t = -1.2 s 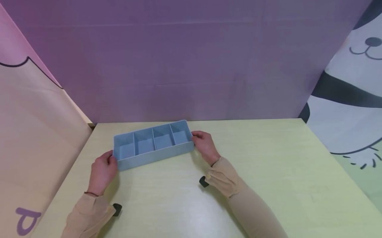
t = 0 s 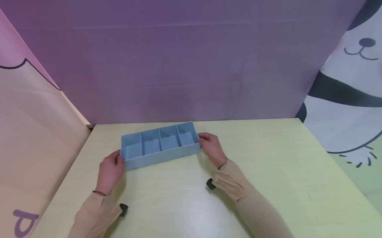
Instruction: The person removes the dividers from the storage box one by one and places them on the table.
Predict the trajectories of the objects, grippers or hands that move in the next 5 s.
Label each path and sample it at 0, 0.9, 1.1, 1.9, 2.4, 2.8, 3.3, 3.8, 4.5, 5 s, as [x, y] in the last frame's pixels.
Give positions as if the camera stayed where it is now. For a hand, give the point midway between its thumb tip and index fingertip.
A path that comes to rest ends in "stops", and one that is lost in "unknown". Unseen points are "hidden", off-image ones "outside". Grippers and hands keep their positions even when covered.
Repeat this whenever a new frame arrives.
blue storage box: [160, 145] [163, 146] [164, 146] [169, 145] [171, 145] [172, 145] [174, 145] [176, 145] [179, 146] [181, 146]
blue plastic divider: [141, 143] [144, 144] [146, 144] [150, 143] [152, 143] [153, 143] [156, 143] [157, 143] [160, 142] [162, 142]
left hand: [120, 153] [124, 152] [125, 152] [129, 150] [132, 150] [133, 150] [135, 149] [137, 149] [140, 149] [142, 149]
right hand: [199, 137] [202, 138] [203, 138] [207, 139] [209, 139] [211, 139] [213, 140] [214, 140] [218, 141] [219, 142]

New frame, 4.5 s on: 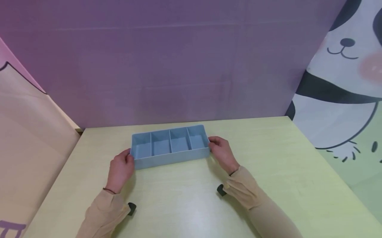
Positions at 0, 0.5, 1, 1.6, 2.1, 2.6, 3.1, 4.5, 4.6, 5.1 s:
blue storage box: [171, 147] [173, 147] [175, 146] [178, 147] [181, 146] [181, 146] [184, 146] stops
blue plastic divider: [152, 144] [153, 144] [157, 144] [160, 144] [163, 143] [163, 143] [166, 143] stops
left hand: [131, 151] [133, 151] [137, 150] [139, 149] [143, 149] [143, 149] [146, 148] stops
right hand: [209, 141] [211, 142] [214, 143] [217, 143] [220, 142] [220, 141] [222, 139] stops

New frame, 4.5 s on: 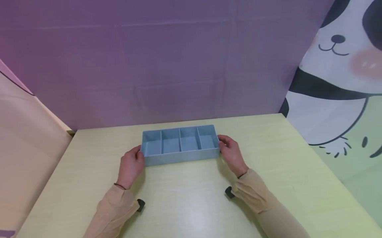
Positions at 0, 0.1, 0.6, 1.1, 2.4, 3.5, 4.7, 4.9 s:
left hand: [142, 148] [142, 148] [141, 148] [147, 148] [163, 147] [160, 151] [160, 145] [159, 144]

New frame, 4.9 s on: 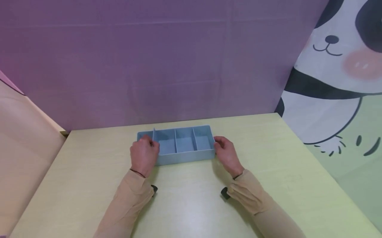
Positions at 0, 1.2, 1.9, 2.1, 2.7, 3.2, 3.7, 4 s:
blue plastic divider: [154, 138] [157, 138] [169, 142] [174, 144] [196, 158] [208, 170] [209, 176] [206, 178]
left hand: [154, 145] [151, 137] [162, 143] [167, 145] [189, 159] [201, 171] [203, 177] [202, 178]

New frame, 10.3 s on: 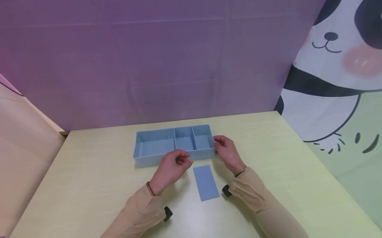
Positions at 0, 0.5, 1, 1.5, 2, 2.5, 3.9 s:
left hand: [192, 159] [187, 151] [177, 143] [176, 142] [174, 144] stops

